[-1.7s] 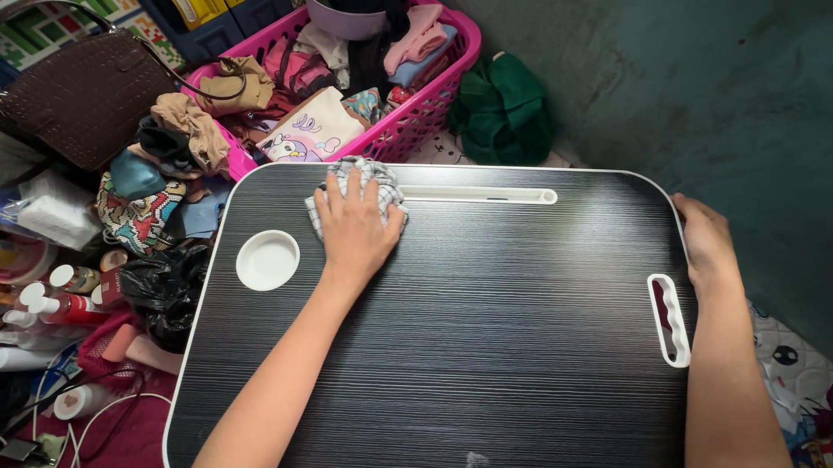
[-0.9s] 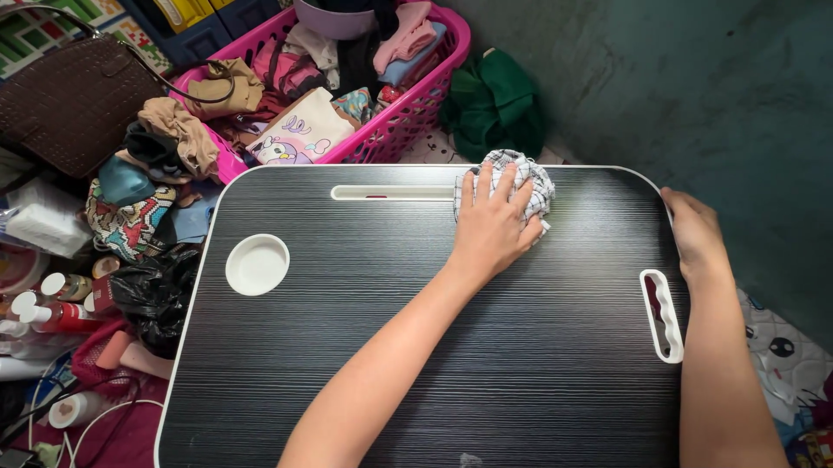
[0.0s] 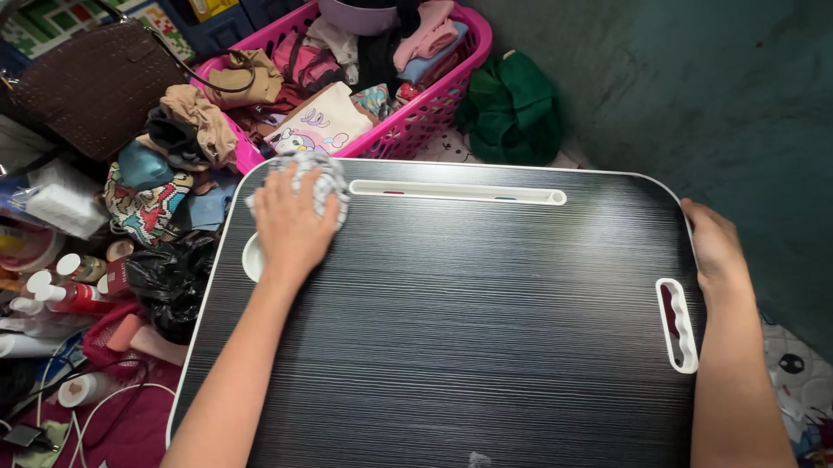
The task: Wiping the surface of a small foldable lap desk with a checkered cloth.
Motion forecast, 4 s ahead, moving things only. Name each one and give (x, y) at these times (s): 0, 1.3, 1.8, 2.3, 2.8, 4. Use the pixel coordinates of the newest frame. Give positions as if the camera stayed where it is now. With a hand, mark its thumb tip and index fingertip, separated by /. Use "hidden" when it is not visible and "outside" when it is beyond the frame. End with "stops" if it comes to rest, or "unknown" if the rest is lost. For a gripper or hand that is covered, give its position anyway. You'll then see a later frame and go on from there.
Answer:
white checkered cloth: (302, 187) (286, 189) (340, 200) (317, 200) (340, 190) (407, 222)
left hand: (333, 199)/(316, 172) (317, 195)/(286, 170) (375, 223)/(366, 187) (345, 220)/(332, 187) (376, 210)/(361, 178) (444, 246)/(425, 208)

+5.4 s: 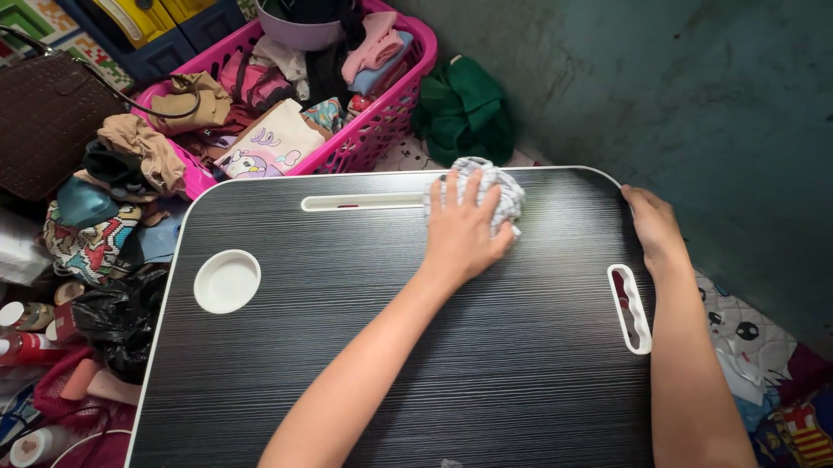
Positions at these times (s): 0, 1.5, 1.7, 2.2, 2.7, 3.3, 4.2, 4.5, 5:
white checkered cloth: (476, 198) (476, 181) (434, 182) (328, 201) (236, 213) (247, 232) (274, 231) (231, 200) (258, 244)
left hand: (507, 224)/(494, 185) (504, 200)/(496, 165) (459, 200)/(452, 167) (358, 214)/(345, 184) (270, 217)/(246, 192) (282, 244)/(263, 212) (311, 251)/(296, 214) (269, 210)/(242, 185) (296, 260)/(278, 225)

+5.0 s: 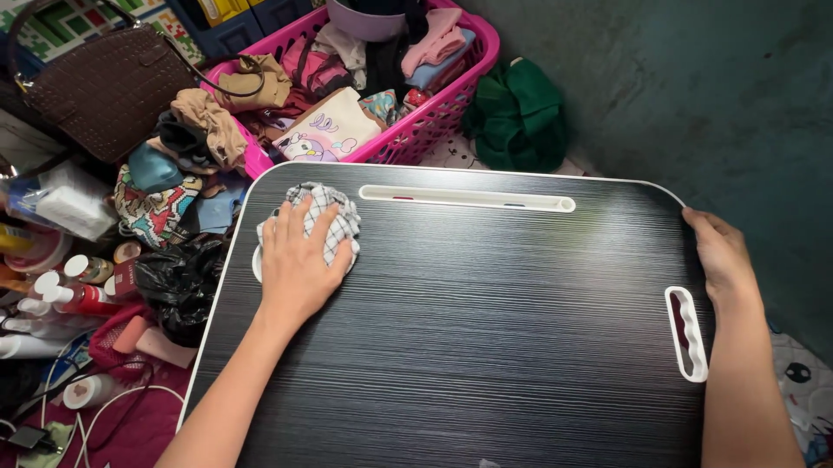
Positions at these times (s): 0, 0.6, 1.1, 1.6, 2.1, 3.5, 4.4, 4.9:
white checkered cloth: (314, 225) (334, 209) (361, 190) (390, 187) (471, 194) (669, 219) (637, 218) (582, 220)
left hand: (347, 245)/(334, 209) (365, 221)/(350, 191) (396, 201)/(373, 169) (425, 206)/(411, 172) (502, 220)/(494, 181) (698, 260)/(696, 222) (662, 260)/(667, 222) (607, 265)/(616, 227)
right hand: (690, 210)/(677, 215) (687, 210)/(676, 216) (685, 211)/(675, 215) (684, 208)/(673, 212) (684, 210)/(673, 213) (715, 200)/(693, 205) (710, 204)/(686, 206) (705, 205)/(684, 208)

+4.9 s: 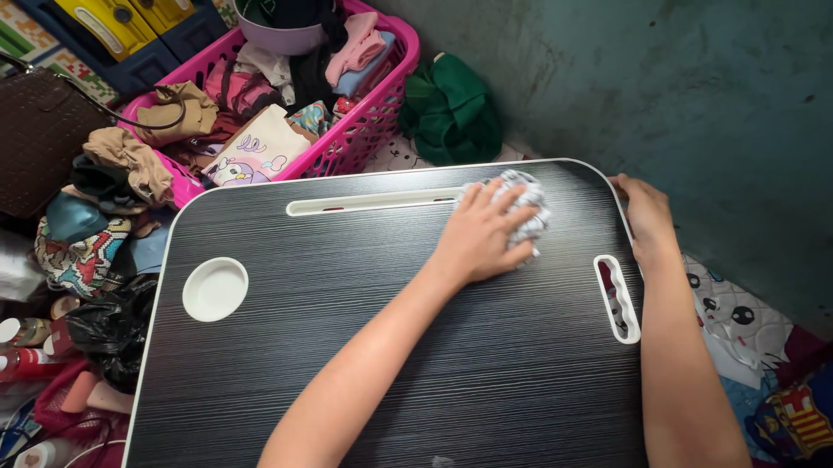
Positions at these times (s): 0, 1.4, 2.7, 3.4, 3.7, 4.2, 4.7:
white checkered cloth: (505, 208) (293, 248) (206, 220) (244, 280) (219, 253) (193, 276) (203, 287)
left hand: (533, 248)/(537, 210) (328, 265)/(312, 231) (236, 226)/(217, 202) (278, 304)/(269, 267) (252, 270)/(240, 239) (226, 293)/(212, 258) (233, 304)/(213, 267)

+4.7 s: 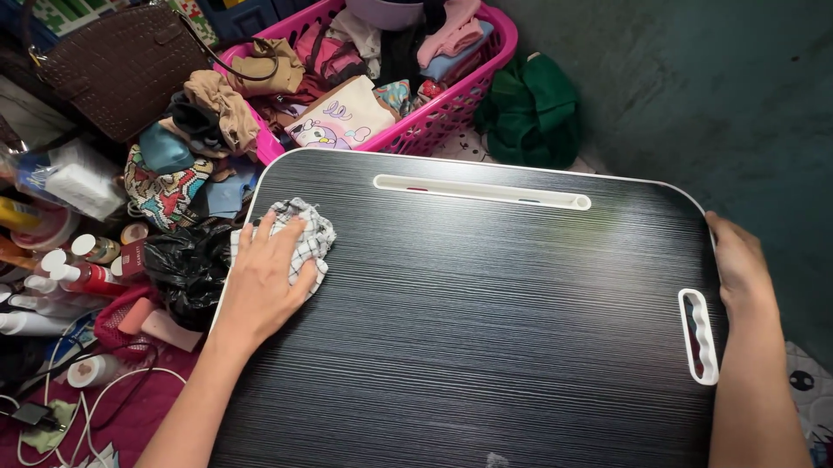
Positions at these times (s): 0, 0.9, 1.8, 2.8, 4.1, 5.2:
white checkered cloth: (286, 241) (281, 257) (307, 198) (383, 210) (313, 169) (373, 207)
left hand: (311, 262)/(298, 223) (323, 263)/(289, 245) (336, 209)/(307, 174) (364, 191)/(373, 157) (255, 164)/(247, 150) (315, 181)/(301, 161)
right hand: (713, 215)/(693, 222) (711, 216)/(691, 225) (711, 214)/(689, 221) (737, 213)/(727, 201) (283, 192)/(276, 158) (348, 238)/(340, 201)

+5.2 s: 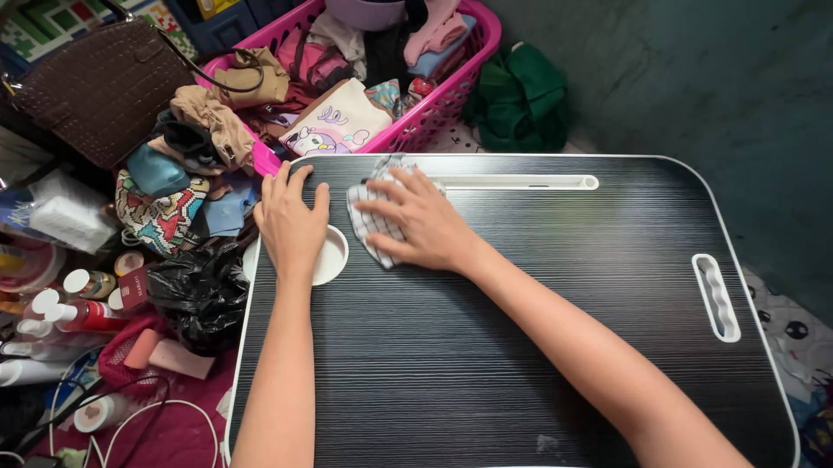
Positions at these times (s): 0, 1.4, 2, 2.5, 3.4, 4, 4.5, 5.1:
white checkered cloth: (391, 208) (592, 203) (679, 206) (574, 205) (367, 191) (411, 196) (467, 190) (525, 199)
left hand: (323, 188)/(306, 169) (340, 188)/(309, 172) (338, 187)/(310, 168) (337, 188)/(308, 170) (324, 188)/(308, 169) (324, 188)/(308, 170) (346, 192)/(309, 173) (342, 193)/(307, 175)
right hand: (368, 241)/(356, 205) (563, 217)/(574, 186) (648, 208)/(668, 188) (539, 220)/(554, 182) (342, 211)/(338, 177) (386, 218)/(384, 185) (445, 210)/(440, 178) (502, 222)/(499, 187)

